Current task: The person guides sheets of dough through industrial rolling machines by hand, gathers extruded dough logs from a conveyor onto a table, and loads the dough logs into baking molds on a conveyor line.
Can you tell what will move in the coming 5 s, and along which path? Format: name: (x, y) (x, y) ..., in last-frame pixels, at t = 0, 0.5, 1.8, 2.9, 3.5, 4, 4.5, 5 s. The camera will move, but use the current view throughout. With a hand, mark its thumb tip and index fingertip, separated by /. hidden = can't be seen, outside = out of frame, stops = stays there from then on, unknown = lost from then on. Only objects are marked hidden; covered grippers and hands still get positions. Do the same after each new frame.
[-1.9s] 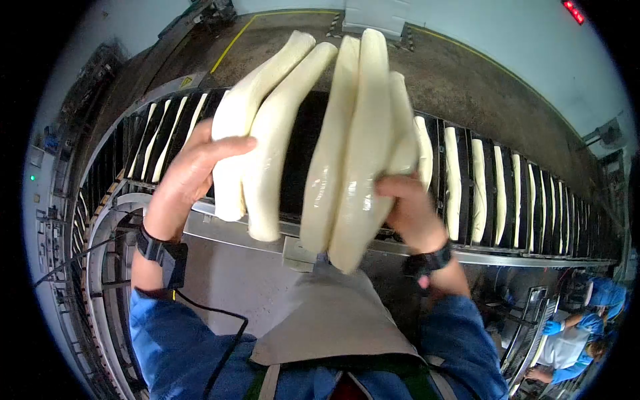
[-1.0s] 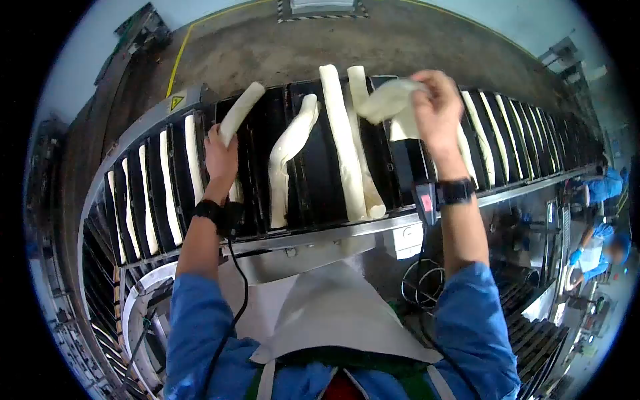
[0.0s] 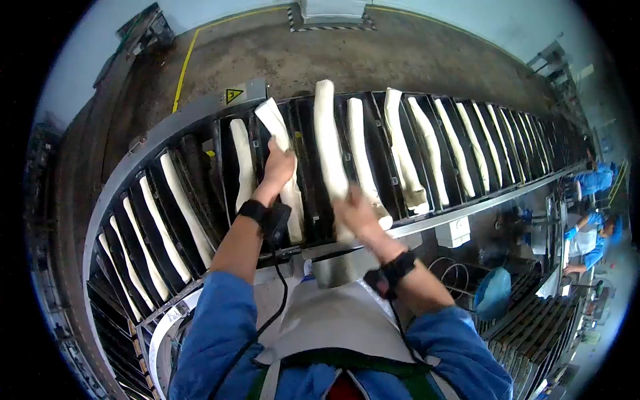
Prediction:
dough log: (331, 158) (338, 145) (507, 152) hidden hidden hidden hidden hidden
dough log: (362, 162) (367, 151) (515, 156) hidden hidden hidden hidden hidden
left hand: (291, 149)/(273, 138) (352, 181)/(331, 161) (414, 162)/(415, 140) (568, 209)/(570, 211) (564, 219)/(563, 220) (569, 242)/(568, 245) (568, 253)/(569, 256) (568, 259)/(569, 261)
right hand: (333, 197)/(340, 183) (383, 186)/(381, 167) (510, 214)/(508, 202) (555, 258)/(555, 258) (553, 280)/(553, 283) (554, 282)/(554, 291) (556, 281)/(559, 292) (560, 280)/(560, 290)

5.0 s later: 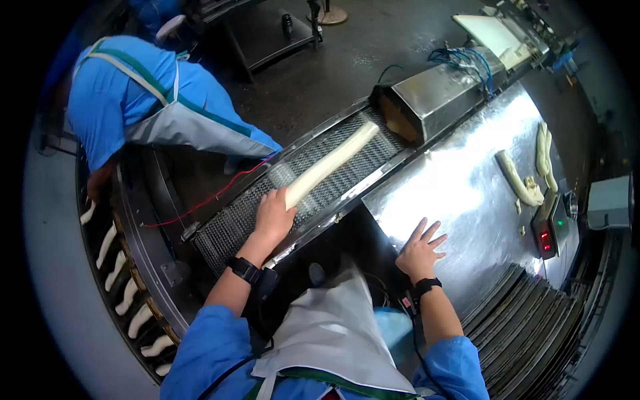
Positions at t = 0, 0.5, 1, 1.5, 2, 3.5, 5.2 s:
dough log: (328, 165) (320, 196) (107, 269) (94, 251) (97, 243) hidden hidden
left hand: (293, 209)/(285, 188) (298, 231)/(288, 215) (86, 268)/(94, 254) (91, 239)/(100, 237) (118, 238)/(107, 235) (151, 311)/(146, 307) unknown
right hand: (408, 254)/(429, 221) (406, 256)/(428, 220) (398, 260)/(429, 220) (347, 270)/(362, 246) (308, 269)/(320, 246) (365, 223)/(382, 190) unknown

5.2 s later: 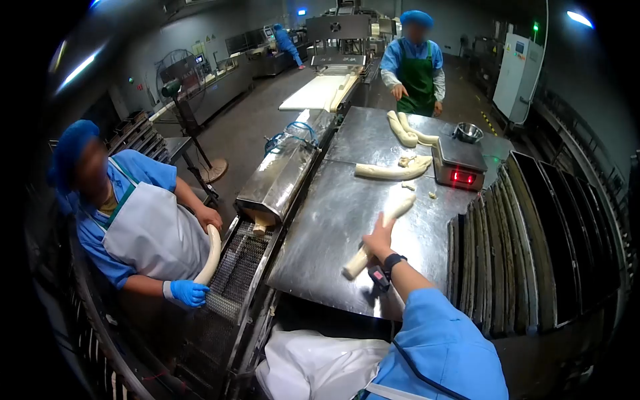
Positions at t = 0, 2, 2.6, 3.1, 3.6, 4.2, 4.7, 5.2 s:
dough log: hidden hidden hidden (334, 239) (334, 246) (334, 246) (362, 236) (366, 247)
dough log: hidden hidden (262, 230) (262, 230) (247, 245) (273, 260) (304, 256) (236, 265)
pair of dough logs: hidden (231, 270) (231, 270) (231, 270) (231, 270) (231, 270) (231, 270) (341, 199)

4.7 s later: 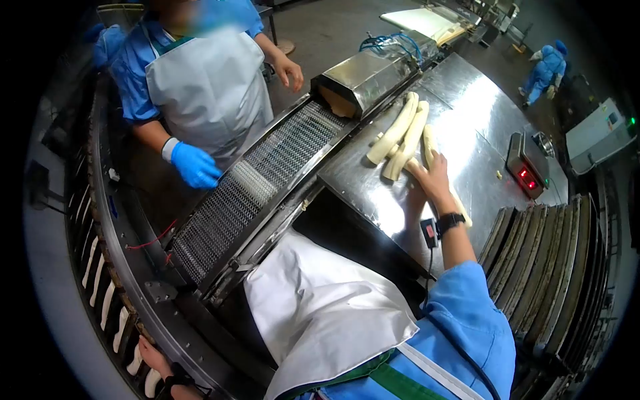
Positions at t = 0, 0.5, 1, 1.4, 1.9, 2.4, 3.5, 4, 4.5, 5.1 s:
dough log: (440, 178) (435, 189) (457, 164) (454, 166) (432, 160) (425, 136) stops
dough log: (418, 172) (389, 149) (389, 149) (394, 156) (375, 155) (388, 159) (385, 145) stops
pair of dough logs: (402, 135) (411, 127) (433, 156) (423, 151) (398, 148) (403, 146) (395, 132) stops
left hand: (142, 336)/(141, 336) (148, 346)/(147, 345) (160, 365)/(158, 365) (169, 378)/(167, 377) (159, 338)/(154, 330) (187, 269)/(187, 263) (136, 275)/(134, 265) (106, 306)/(96, 311) (90, 312)/(86, 336) (84, 237)/(71, 226)
right hand: (410, 166)/(433, 153) (407, 139)/(405, 137) (452, 191)/(454, 168) (421, 165)/(443, 152) (365, 155)/(382, 126) (412, 198)/(428, 168) (399, 164)/(421, 137) (385, 187)/(407, 156) (375, 154)/(397, 127) (356, 132)/(365, 123)

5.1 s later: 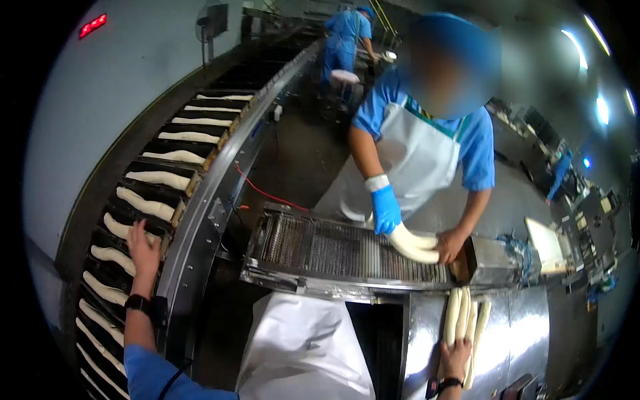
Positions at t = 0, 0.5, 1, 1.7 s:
left hand: (152, 241)/(139, 220) (151, 196)/(135, 192) (142, 200)/(132, 188) (182, 150)/(178, 142)
right hand: (444, 347)/(454, 344) (432, 366)/(442, 369) (435, 338)/(444, 337) (418, 343)/(439, 337)

